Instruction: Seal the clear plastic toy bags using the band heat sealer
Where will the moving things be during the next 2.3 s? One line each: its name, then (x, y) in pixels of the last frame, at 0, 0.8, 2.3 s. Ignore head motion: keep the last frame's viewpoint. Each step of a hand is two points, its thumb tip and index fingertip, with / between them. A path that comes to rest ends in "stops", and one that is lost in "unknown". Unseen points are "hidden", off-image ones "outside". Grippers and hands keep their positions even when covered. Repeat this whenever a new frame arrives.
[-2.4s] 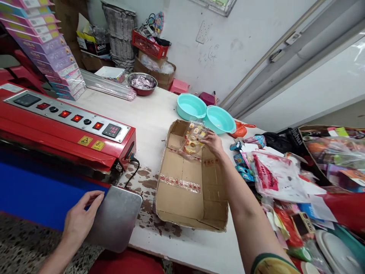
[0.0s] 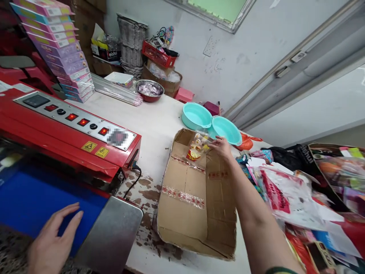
clear toy bag with red fries pack: (198, 147) (113, 244) hidden
clear toy bag with red fries pack: hidden (188, 152) (197, 139)
left hand: (81, 211)/(79, 206) (120, 192)/(119, 192) unknown
right hand: (207, 143)/(212, 144) (136, 202)/(140, 199) (207, 142)/(208, 144)

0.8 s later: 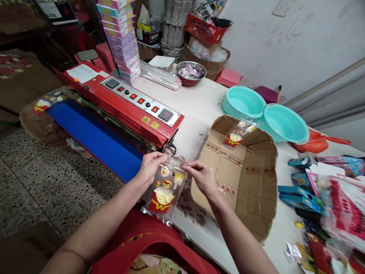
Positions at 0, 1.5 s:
clear toy bag with red fries pack: (238, 133) (253, 121)
right hand: (182, 166)/(183, 166) (258, 130)/(259, 132)

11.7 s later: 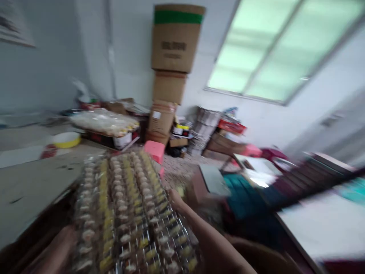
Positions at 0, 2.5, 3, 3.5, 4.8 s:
cardboard tray full of toy bags: (130, 217) hidden hidden hidden outside

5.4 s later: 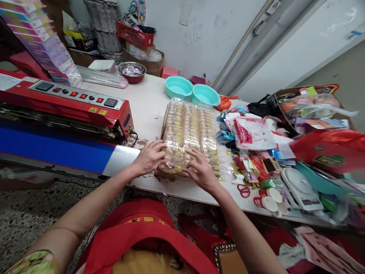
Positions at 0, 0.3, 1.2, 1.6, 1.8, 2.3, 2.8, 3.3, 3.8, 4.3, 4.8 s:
clear toy bag with red fries pack: (176, 158) (139, 148) (99, 150) (72, 141) (55, 136) (55, 136) (55, 136) hidden hidden hidden hidden
clear toy bag with red fries pack: hidden hidden hidden hidden hidden (169, 130) (121, 149) (106, 164) (112, 160) (111, 162) (109, 160)
left hand: (165, 160)/(164, 160) (154, 132)/(155, 126) (109, 137)/(105, 136) unknown
right hand: (185, 167)/(187, 169) (170, 134)/(173, 138) (119, 131)/(127, 133) (153, 152)/(155, 147) (180, 144)/(180, 139) (176, 131)/(179, 133) (141, 124)/(145, 130) (130, 150)/(130, 151) (129, 157)/(130, 155) (126, 158)/(126, 155) (131, 150)/(133, 151)

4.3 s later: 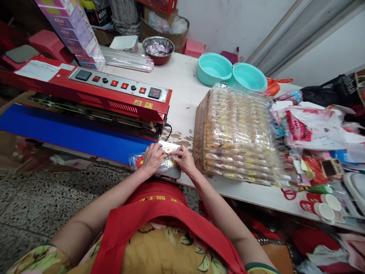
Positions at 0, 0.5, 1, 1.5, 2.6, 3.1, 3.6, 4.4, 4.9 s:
clear toy bag with red fries pack: (155, 160) (155, 159) (154, 159) (154, 160) (153, 160) (158, 164) (161, 164) (159, 165) (150, 156)
left hand: (166, 154)/(164, 155) (162, 154)/(162, 156) (162, 154)/(162, 155) (163, 154)/(161, 155) (162, 154)/(161, 153) (160, 155)/(159, 149) (164, 149)/(161, 143) (162, 134)/(159, 136) (150, 133)/(145, 132)
right hand: (170, 156)/(169, 153) (179, 150)/(179, 150) (174, 153)/(174, 152) (177, 156)/(176, 154) (172, 152)/(173, 154) (178, 156)/(182, 156) (188, 146)/(187, 151) (170, 140)/(173, 140) (163, 126)/(169, 127)

